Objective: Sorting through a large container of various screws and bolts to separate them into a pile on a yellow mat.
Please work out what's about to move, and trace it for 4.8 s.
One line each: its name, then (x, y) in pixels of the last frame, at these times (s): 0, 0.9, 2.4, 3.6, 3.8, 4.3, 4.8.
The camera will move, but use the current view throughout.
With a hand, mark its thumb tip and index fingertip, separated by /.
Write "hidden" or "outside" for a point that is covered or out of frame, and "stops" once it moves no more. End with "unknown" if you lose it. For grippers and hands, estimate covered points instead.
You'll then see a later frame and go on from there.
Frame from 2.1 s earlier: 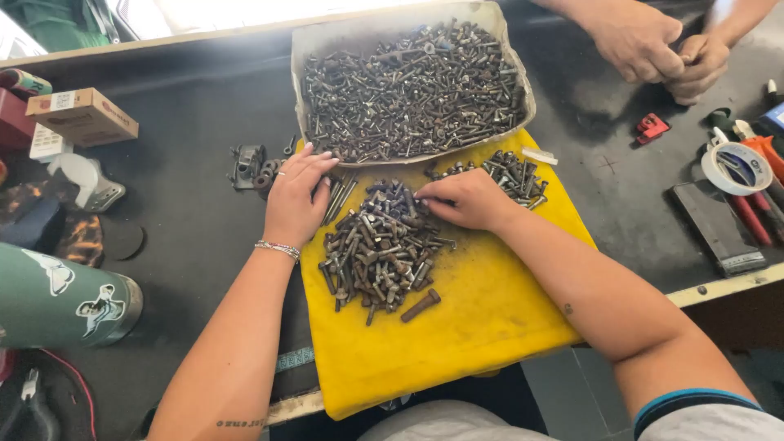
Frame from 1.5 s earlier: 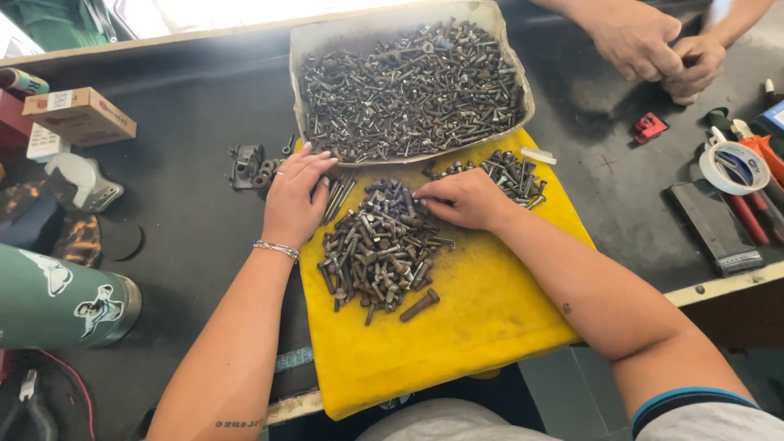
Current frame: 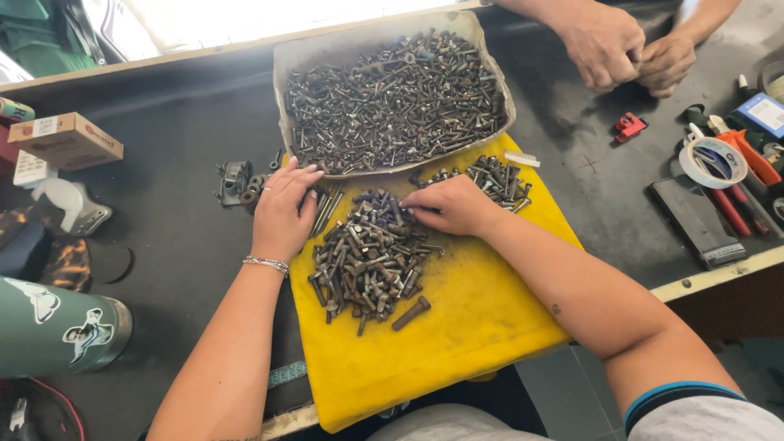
long dark threaded bolt: hidden hidden hidden (442, 114) (443, 153) (388, 231) (399, 210)
left hand: (312, 194)/(322, 176) (313, 194)/(323, 175) (329, 189)/(325, 171) (324, 193)/(322, 176) (325, 193)/(322, 176) (324, 194)/(322, 179) (383, 242)/(369, 208)
right hand: (410, 208)/(403, 205) (411, 209)/(405, 205) (425, 162)/(419, 141) (447, 117)/(447, 100) (444, 157)/(445, 141) (384, 242)/(381, 223) (403, 204)/(403, 183)

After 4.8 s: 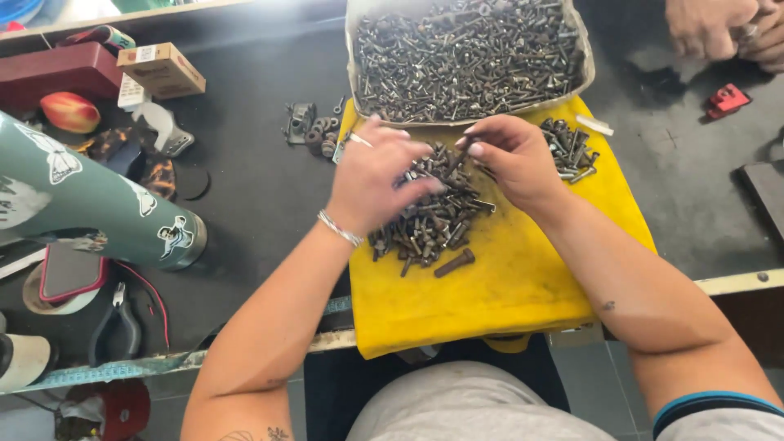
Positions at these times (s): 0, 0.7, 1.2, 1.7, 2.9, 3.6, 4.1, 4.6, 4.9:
long dark threaded bolt: (461, 153) (451, 171) (433, 165) (433, 162) (430, 170) hidden hidden hidden hidden
left hand: (441, 182)/(432, 146) (435, 181)/(423, 171) (423, 169)/(409, 162) (416, 168)/(408, 163) (415, 166)/(408, 161) (366, 144)/(342, 147) (322, 128)/(303, 129) (302, 139)/(300, 128) (315, 139)/(311, 126)
right hand: (465, 147)/(468, 126) (469, 138)/(450, 170) (453, 162)/(450, 165) (444, 183)/(468, 104) (444, 171)/(446, 168) (453, 155)/(455, 133) (453, 153)/(454, 134) (453, 156)/(449, 142) (452, 159)/(449, 147)

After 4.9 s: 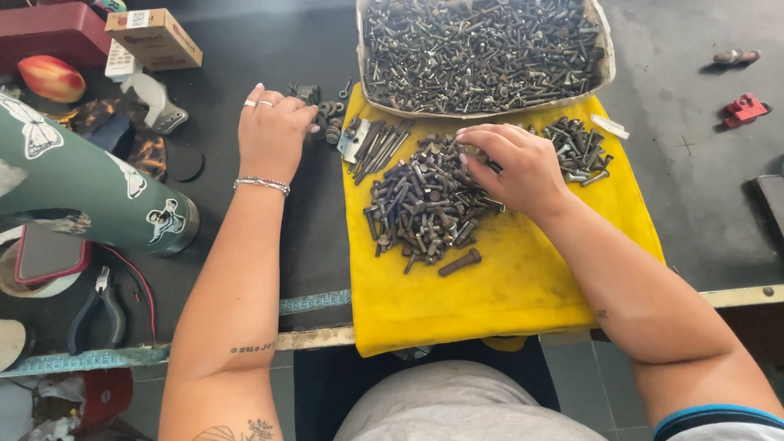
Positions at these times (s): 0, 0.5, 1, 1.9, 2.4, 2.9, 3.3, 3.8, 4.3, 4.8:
dark steel bolt: hidden hidden hidden hidden hidden hidden (429, 54) (453, 73) (441, 144) hidden
left hand: (316, 123)/(313, 109) (323, 120)/(318, 105) (323, 120)/(321, 109) (360, 124)/(359, 101) (425, 55)/(419, 31) (407, 49)/(416, 47) (432, 53)/(416, 50) (457, 88)/(457, 67) (439, 151)/(444, 139) (430, 107)/(434, 94)
right hand: (465, 153)/(462, 140) (465, 153)/(462, 141) (464, 154)/(462, 142) (479, 130)/(481, 115) (482, 130)/(484, 118) (486, 122)/(486, 121) (483, 126)/(485, 120) (478, 127)/(482, 120) (479, 133)/(481, 116) (469, 143)/(471, 113)

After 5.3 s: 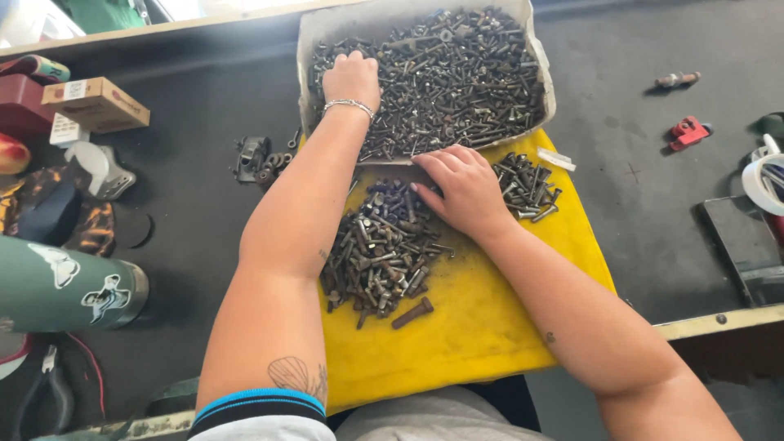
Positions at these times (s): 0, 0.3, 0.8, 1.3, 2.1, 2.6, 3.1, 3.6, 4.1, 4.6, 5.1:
short dark bolt: hidden hidden (373, 194) (362, 215) hidden hidden hidden hidden hidden hidden hidden
small steel bolt: hidden hidden hidden hidden hidden hidden (422, 135) (418, 129) (370, 195) hidden hidden
left hand: (380, 86)/(370, 73) (372, 86)/(362, 79) (368, 201)/(368, 191) (363, 222)/(365, 207) (367, 119)/(351, 99) (363, 124)/(359, 111) (361, 123)/(358, 112) (360, 123)/(358, 114) (359, 121)/(358, 114) (355, 122)/(357, 117) (352, 124)/(355, 121)
right hand: (414, 185)/(417, 162) (413, 185)/(417, 163) (414, 188)/(415, 159) (415, 188)/(413, 160) (422, 187)/(417, 165) (435, 168)/(431, 146) (428, 136)/(429, 129) (423, 129)/(423, 120) (373, 201)/(371, 195) (412, 149)/(410, 139) (454, 132)/(458, 119)

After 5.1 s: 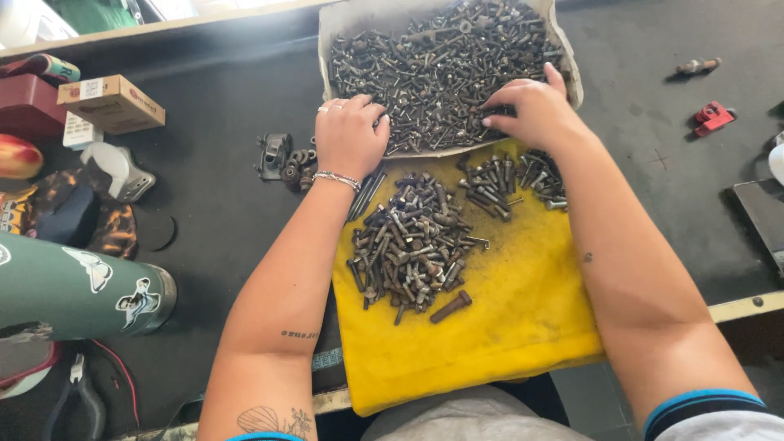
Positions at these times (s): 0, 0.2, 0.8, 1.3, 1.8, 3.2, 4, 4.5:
dark steel bolt: hidden hidden hidden hidden (499, 101) (431, 196) hidden hidden
right hand: (484, 122)/(486, 109) (496, 119)/(500, 101) (504, 123)/(509, 124) (504, 89)/(504, 85) (503, 108)/(501, 94) (433, 206)/(425, 194) (546, 93)/(546, 82) (533, 97)/(537, 98)

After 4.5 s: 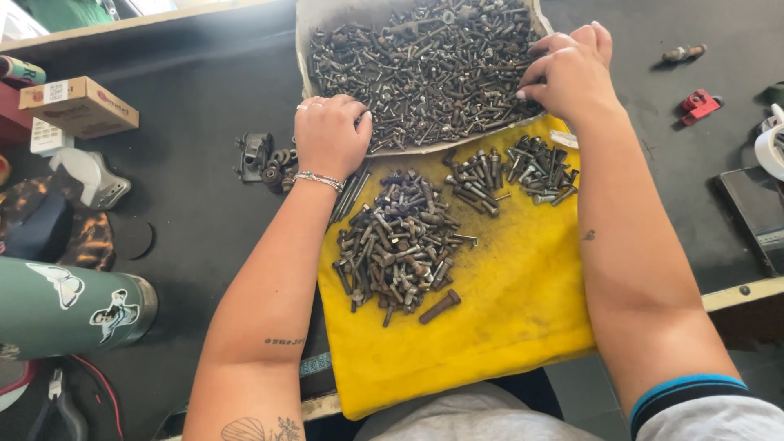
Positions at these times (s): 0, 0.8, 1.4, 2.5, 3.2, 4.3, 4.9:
gray metal bolt: hidden (512, 98) (557, 151) hidden hidden hidden hidden
right hand: (519, 90)/(523, 90) (519, 102)/(519, 102) (560, 154)/(568, 150) (475, 92)/(465, 86) (465, 122)/(453, 111) (445, 140)/(443, 135) (502, 70)/(506, 48)

